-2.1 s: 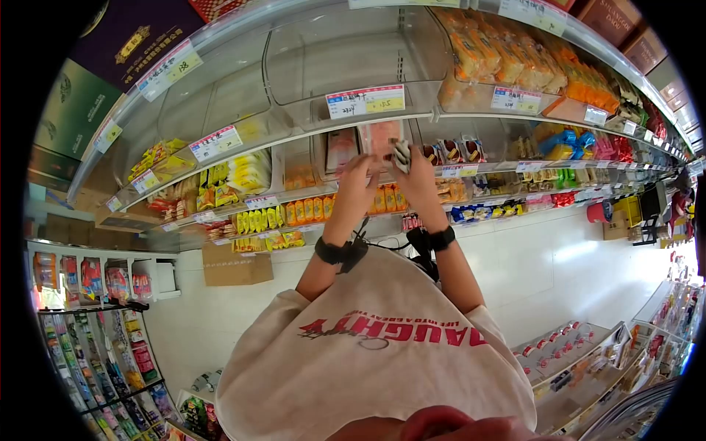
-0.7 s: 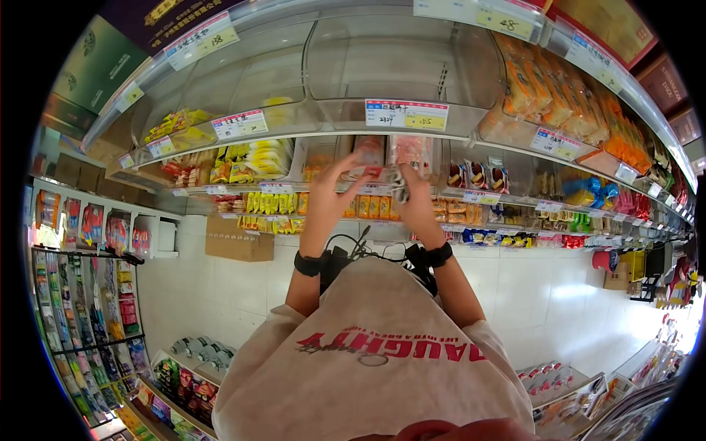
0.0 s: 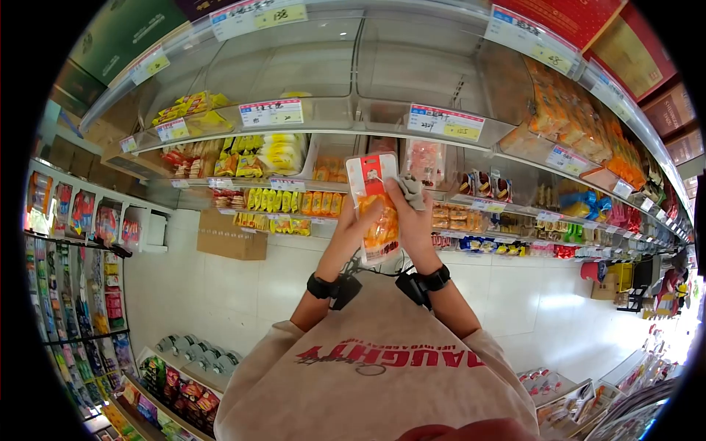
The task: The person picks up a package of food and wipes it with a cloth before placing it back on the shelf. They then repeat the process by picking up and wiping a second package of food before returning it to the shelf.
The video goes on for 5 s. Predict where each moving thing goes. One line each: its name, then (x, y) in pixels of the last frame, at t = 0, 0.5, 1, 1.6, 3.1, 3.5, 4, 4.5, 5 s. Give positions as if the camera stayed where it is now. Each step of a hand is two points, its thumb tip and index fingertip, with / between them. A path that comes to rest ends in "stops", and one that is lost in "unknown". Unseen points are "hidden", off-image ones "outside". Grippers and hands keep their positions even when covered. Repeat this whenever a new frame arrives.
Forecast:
grey cloth: (413, 192) (383, 196) (353, 211) (433, 234) (461, 296) (448, 258) (421, 233) (433, 213) (439, 196)
white and orange snack pouch: (376, 207) (349, 208) (349, 221) (400, 219) (430, 261) (401, 245) (386, 214) (404, 208) (430, 162)
left hand: (378, 203)/(374, 182) (339, 210)/(344, 193) (338, 206)/(365, 202) (401, 219)/(400, 201) (423, 269)/(432, 257) (382, 247)/(398, 241) (367, 237)/(373, 234) (387, 224)/(385, 227) (418, 179)/(420, 170)
right hand: (390, 186)/(391, 181) (369, 190)/(371, 187) (345, 209)/(346, 180) (418, 242)/(422, 219) (450, 297)/(445, 289) (444, 258)/(445, 246) (405, 230)/(412, 225) (420, 212)/(424, 210) (435, 205)/(446, 184)

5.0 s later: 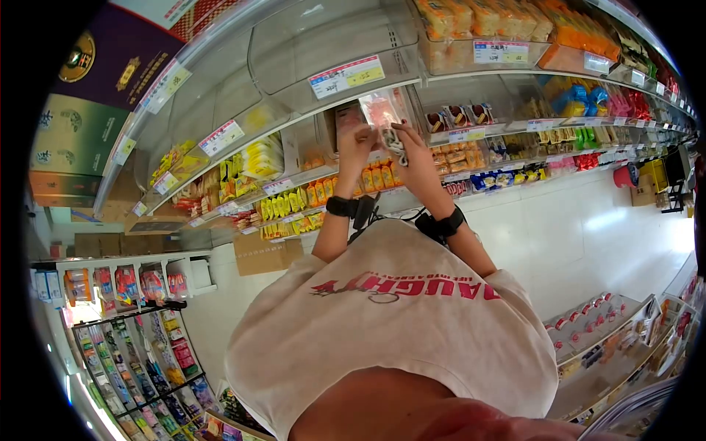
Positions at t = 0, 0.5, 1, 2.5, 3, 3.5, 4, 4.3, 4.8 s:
grey cloth: (393, 142) (380, 147) (375, 150) (356, 150) (372, 142) (350, 148) (356, 148) (358, 147) (364, 141)
white and orange snack pouch: hidden hidden hidden (341, 151) (346, 145) (325, 148) (333, 148) (335, 146) (343, 141)
left hand: (377, 136)/(377, 127) (364, 142)/(357, 134) (358, 154)/(356, 149) (348, 157)/(342, 154) (343, 158)/(339, 153) (322, 149)/(318, 145) (323, 158)/(318, 157) (333, 150)/(324, 151) (334, 146)/(331, 146)
right hand: (394, 152)/(394, 129) (384, 158)/(378, 141) (378, 156)/(377, 140) (353, 157)/(349, 139) (362, 148)/(359, 139) (341, 157)/(339, 139) (349, 151)/(350, 139) (348, 150)/(345, 133) (357, 145)/(359, 132)

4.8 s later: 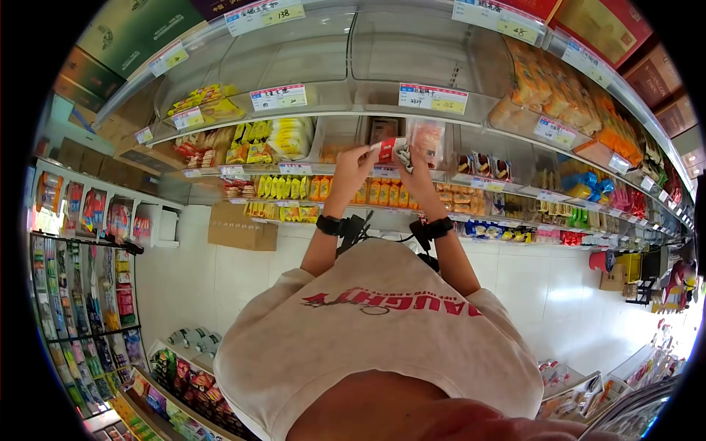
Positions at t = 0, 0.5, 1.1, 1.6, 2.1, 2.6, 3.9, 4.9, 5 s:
grey cloth: (404, 158) (423, 149) (363, 183) (326, 196) (357, 215) (457, 214) (501, 254) (387, 217) (396, 210)
white and orange snack pouch: (386, 151) (366, 143) (341, 157) (318, 163) (323, 173) (396, 204) (455, 264) (374, 206) (379, 202)
left hand: (379, 152)/(374, 151) (355, 147)/(353, 143) (318, 161)/(304, 149) (304, 183)/(326, 171) (315, 185)/(329, 198) (397, 215)/(400, 216) (463, 270)/(455, 274) (366, 206)/(368, 210) (373, 210)/(374, 216)
right hand: (396, 159)/(401, 148) (411, 149)/(416, 133) (350, 187)/(353, 177) (319, 196)/(316, 169) (341, 210)/(343, 204) (463, 216)/(456, 198) (498, 251)/(493, 239) (375, 218)/(376, 218) (385, 210)/(387, 210)

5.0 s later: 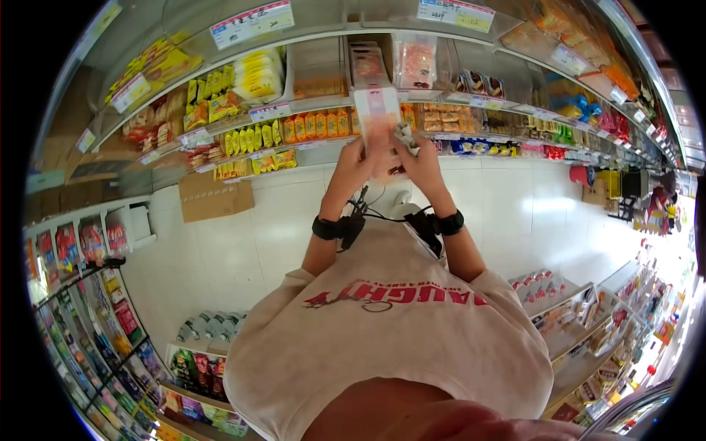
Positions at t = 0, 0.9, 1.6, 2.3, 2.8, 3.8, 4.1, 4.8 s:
grey cloth: (406, 138) (454, 85) (407, 94) (405, 86) (382, 105) (430, 128) (464, 148) (534, 145)
white and orange snack pouch: (381, 131) (426, 61) (417, 59) stops
white and orange snack pouch: hidden hidden hidden (361, 91) (356, 94) (356, 120) (427, 114) (497, 161)
left hand: (382, 141)/(381, 148) (418, 69)/(412, 60) (388, 96)/(383, 88) (366, 91)/(358, 84) (345, 106)/(312, 86) (349, 113)/(358, 101) (435, 130)/(434, 119) (498, 177)/(494, 166)
right hand: (394, 139)/(394, 139) (446, 89)/(460, 69) (407, 102)/(410, 80) (393, 104)/(396, 78) (379, 117)/(377, 95) (412, 132)/(411, 120) (456, 146)/(445, 143) (533, 138)/(523, 136)

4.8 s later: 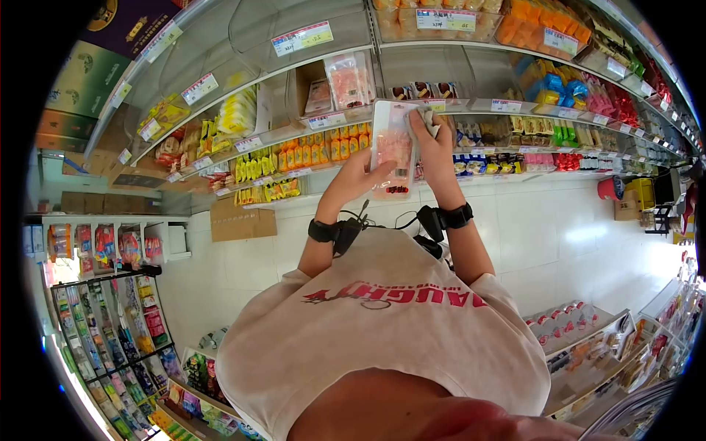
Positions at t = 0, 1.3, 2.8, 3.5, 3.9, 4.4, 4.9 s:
grey cloth: (426, 121) (279, 156) (361, 88) (343, 104) (343, 98) (295, 100) (286, 139)
white and orange snack pouch: (394, 149) (276, 121) (345, 81) stops
white and orange snack pouch: hidden hidden hidden hidden (316, 101) (286, 106) (262, 142)
left hand: (394, 165)/(395, 156) (262, 143)/(277, 126) (335, 89)/(333, 86) (330, 114)/(326, 106) (317, 116)/(315, 113) (285, 107)/(282, 100) (248, 125)/(241, 120)
right hand: (417, 112)/(412, 116) (278, 161)/(273, 135) (358, 92)/(366, 77) (348, 109)/(340, 92) (343, 105)/(341, 87) (290, 105)/(290, 89) (276, 146)/(281, 141)

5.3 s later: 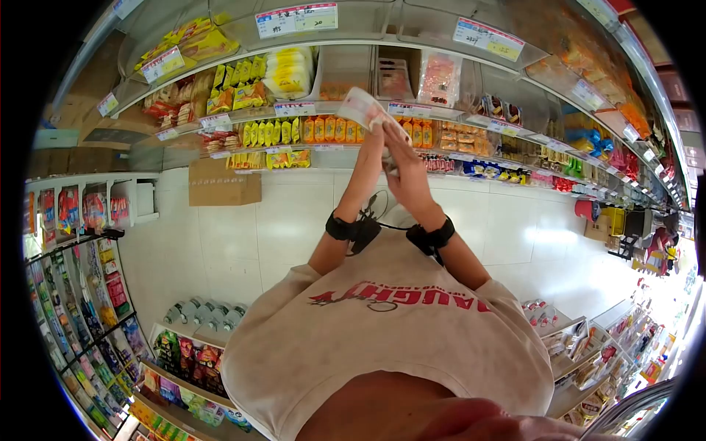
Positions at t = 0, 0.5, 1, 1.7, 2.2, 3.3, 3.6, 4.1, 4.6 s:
grey cloth: (388, 154) (463, 145) (509, 176) (529, 186) (482, 175) (439, 138) (454, 111) (443, 93) (443, 102)
white and orange snack pouch: (373, 119) (423, 129) (477, 163) (496, 196) (468, 139) (393, 115) (428, 89) (445, 81) (443, 82)
left hand: (372, 126)/(383, 119) (424, 145)/(428, 137) (491, 171)/(489, 147) (512, 205)/(508, 191) (475, 168)/(459, 155) (401, 126)/(404, 124) (426, 105)/(421, 98) (430, 79)/(429, 68) (423, 99)/(417, 95)
right hand: (389, 161)/(384, 131) (453, 147)/(447, 137) (499, 180)/(493, 171) (526, 187)/(518, 175) (476, 182)/(478, 164) (431, 141)/(436, 131) (443, 119)/(449, 110) (444, 115)/(444, 87) (441, 104)/(441, 84)

